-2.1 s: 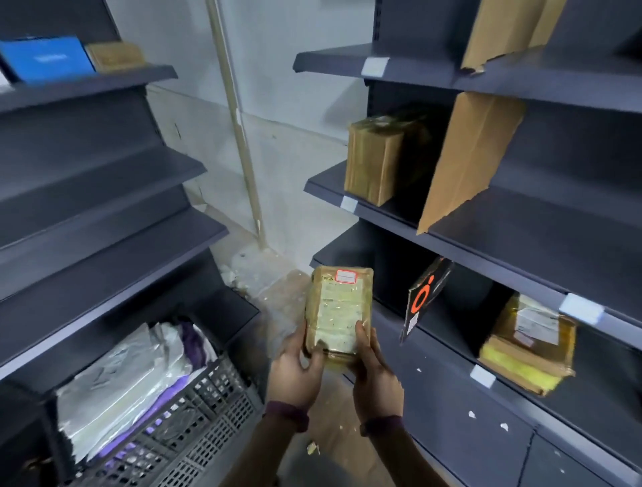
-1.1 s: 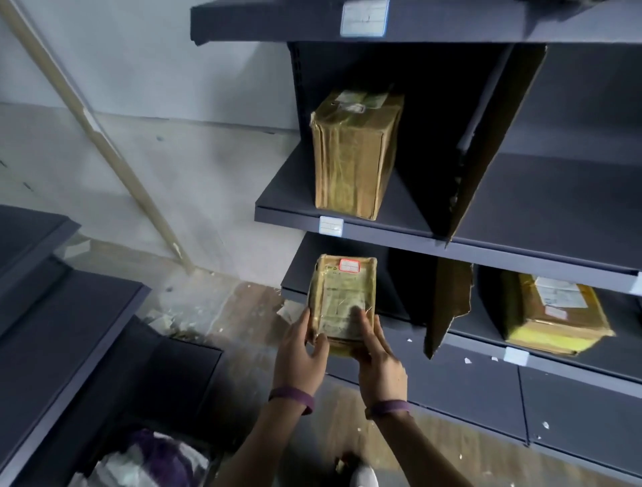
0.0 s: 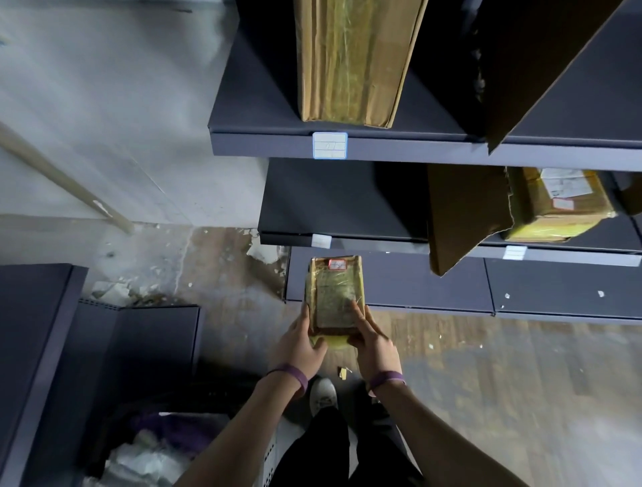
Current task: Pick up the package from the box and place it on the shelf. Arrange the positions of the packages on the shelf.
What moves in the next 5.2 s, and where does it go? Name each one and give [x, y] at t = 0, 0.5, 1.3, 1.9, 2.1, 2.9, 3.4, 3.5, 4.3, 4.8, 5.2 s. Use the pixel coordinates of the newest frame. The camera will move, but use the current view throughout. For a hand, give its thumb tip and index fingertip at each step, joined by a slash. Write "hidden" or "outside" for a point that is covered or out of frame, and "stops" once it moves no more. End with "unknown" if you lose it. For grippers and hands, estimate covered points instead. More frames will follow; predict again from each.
small yellow-taped parcel with red-bordered sticker: [335, 298] [334, 257] [352, 220] [350, 209] [350, 210] [345, 195] [344, 198] [344, 198] [344, 198] [344, 198] hidden
left hand: [324, 334]/[304, 297] [317, 291]/[303, 256] [340, 256]/[322, 221] [331, 245]/[321, 211] [327, 274]/[320, 241] [328, 246]/[329, 212] [341, 246]/[337, 207] [346, 243]/[341, 203] unknown
right hand: [358, 340]/[355, 297] [354, 301]/[350, 261] [374, 259]/[365, 221] [362, 248]/[364, 211] [374, 277]/[374, 241] [368, 253]/[360, 221] [371, 252]/[366, 217] [370, 249]/[367, 213] outside unknown

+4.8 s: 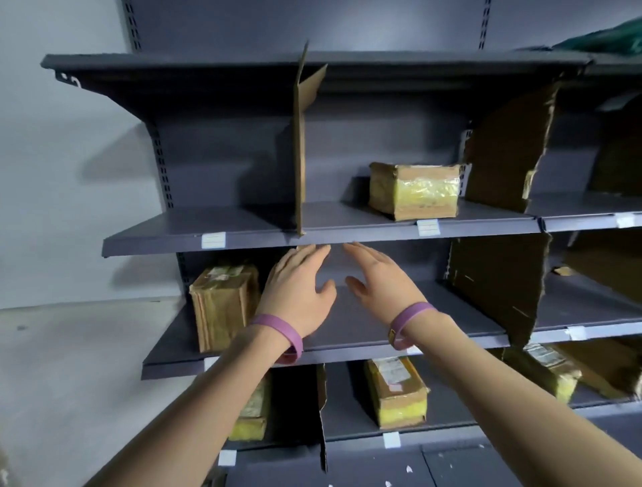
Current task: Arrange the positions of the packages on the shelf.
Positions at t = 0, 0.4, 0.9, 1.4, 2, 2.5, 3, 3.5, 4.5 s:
left hand: [328, 276]/[326, 239] [413, 260]/[401, 226] [454, 247]/[441, 218] [434, 246]/[424, 214] [416, 243]/[405, 206] [483, 239]/[470, 205] outside/[636, 202] outside outside
right hand: [349, 278]/[342, 241] [439, 256]/[437, 222] [484, 246]/[475, 213] [467, 247]/[457, 212] [443, 245]/[437, 210] [490, 244]/[486, 207] outside outside outside

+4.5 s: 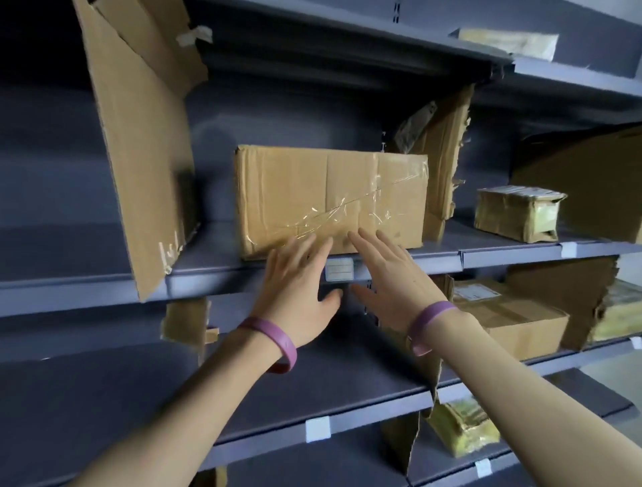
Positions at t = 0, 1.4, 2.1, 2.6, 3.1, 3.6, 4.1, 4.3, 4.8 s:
large plain cardboard box: [332, 201] [323, 200] [305, 201] stops
small crumpled box with shiny yellow tape: [519, 213] [519, 213] [519, 213] [519, 213] [519, 213] [520, 210] [500, 209] stops
left hand: [337, 283]/[329, 232] [313, 289]/[287, 229] [417, 284]/[395, 230] [574, 305]/[552, 252] [584, 272]/[572, 227] [560, 261]/[556, 218] [532, 259]/[518, 220] [532, 256]/[512, 218] [559, 262]/[538, 223]
right hand: [351, 282]/[349, 228] [376, 286]/[363, 241] [445, 294]/[440, 244] [587, 298]/[580, 252] [580, 284]/[570, 242] [561, 262]/[557, 221] [544, 253]/[537, 217] [537, 257]/[530, 216] [561, 264]/[556, 218]

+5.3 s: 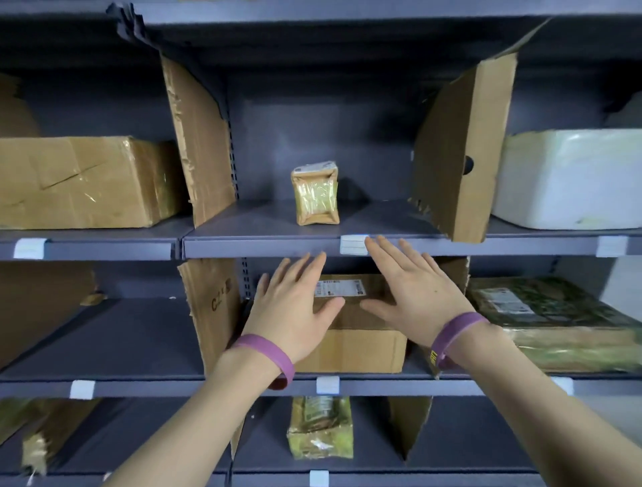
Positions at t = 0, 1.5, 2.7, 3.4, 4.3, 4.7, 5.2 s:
white foam box: [572, 180] [585, 178] [545, 178] stops
flat box with green print: [557, 323] [557, 323] [557, 323] [536, 325] [528, 313] stops
left hand: [340, 289]/[322, 242] [603, 255]/[594, 208] [607, 334]/[595, 284] [558, 404]/[539, 356] [544, 386]/[527, 342] [526, 390]/[509, 346] [397, 400]/[382, 358]
right hand: [359, 295]/[366, 233] [639, 265]/outside outside/[638, 279] [614, 413]/[596, 366] [596, 393]/[581, 348] [542, 402]/[526, 350] [428, 418]/[415, 367]

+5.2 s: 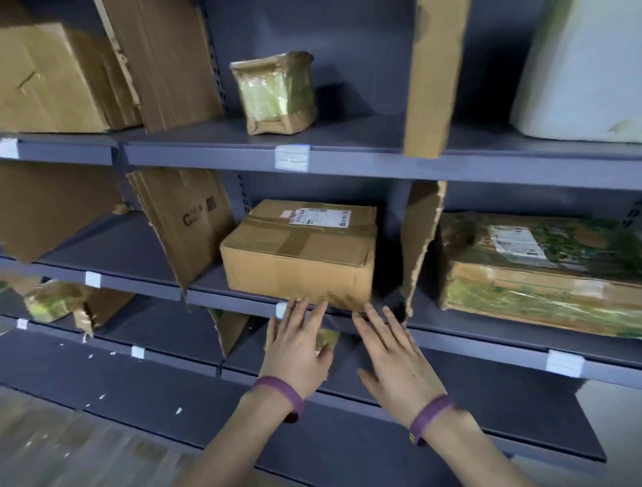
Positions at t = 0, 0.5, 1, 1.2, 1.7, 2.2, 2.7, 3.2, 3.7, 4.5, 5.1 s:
flat brown box with white shipping label: [303, 253] [304, 253] [317, 251] [320, 248] [328, 245] [328, 245] [328, 245] [328, 245] hidden hidden hidden
left hand: [329, 337]/[325, 294] [265, 319]/[266, 278] [264, 311]/[267, 270] [267, 306]/[270, 267] [271, 305]/[271, 267] [214, 333]/[209, 287] [35, 338]/[26, 289] outside outside outside outside
right hand: [359, 361]/[355, 308] [309, 341]/[315, 295] [318, 331]/[322, 287] [318, 325]/[322, 282] [316, 325]/[319, 283] [253, 345]/[255, 296] [69, 353]/[71, 299] outside outside outside outside

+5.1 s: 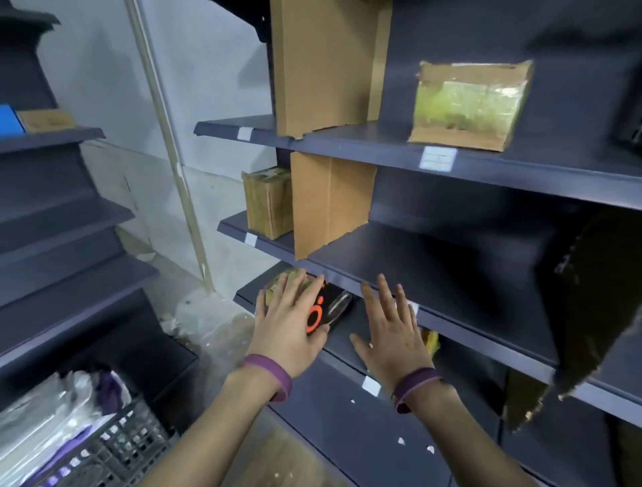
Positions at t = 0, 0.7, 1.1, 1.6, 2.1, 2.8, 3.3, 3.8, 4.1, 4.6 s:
left hand: [326, 319]/[320, 270] [236, 241]/[233, 213] [238, 232]/[245, 208] [241, 234]/[248, 205] [244, 232]/[250, 204] [226, 269]/[235, 243] [244, 296]/[259, 276] [254, 302]/[271, 283] [256, 300]/[272, 281] [252, 300]/[266, 279]
right hand: [351, 325]/[366, 275] [246, 256]/[253, 223] [244, 244]/[251, 218] [255, 245]/[264, 218] [265, 245]/[271, 215] [241, 281]/[242, 250] [264, 312]/[276, 290] [273, 315]/[284, 295] [276, 312]/[285, 291] [269, 310]/[281, 289]

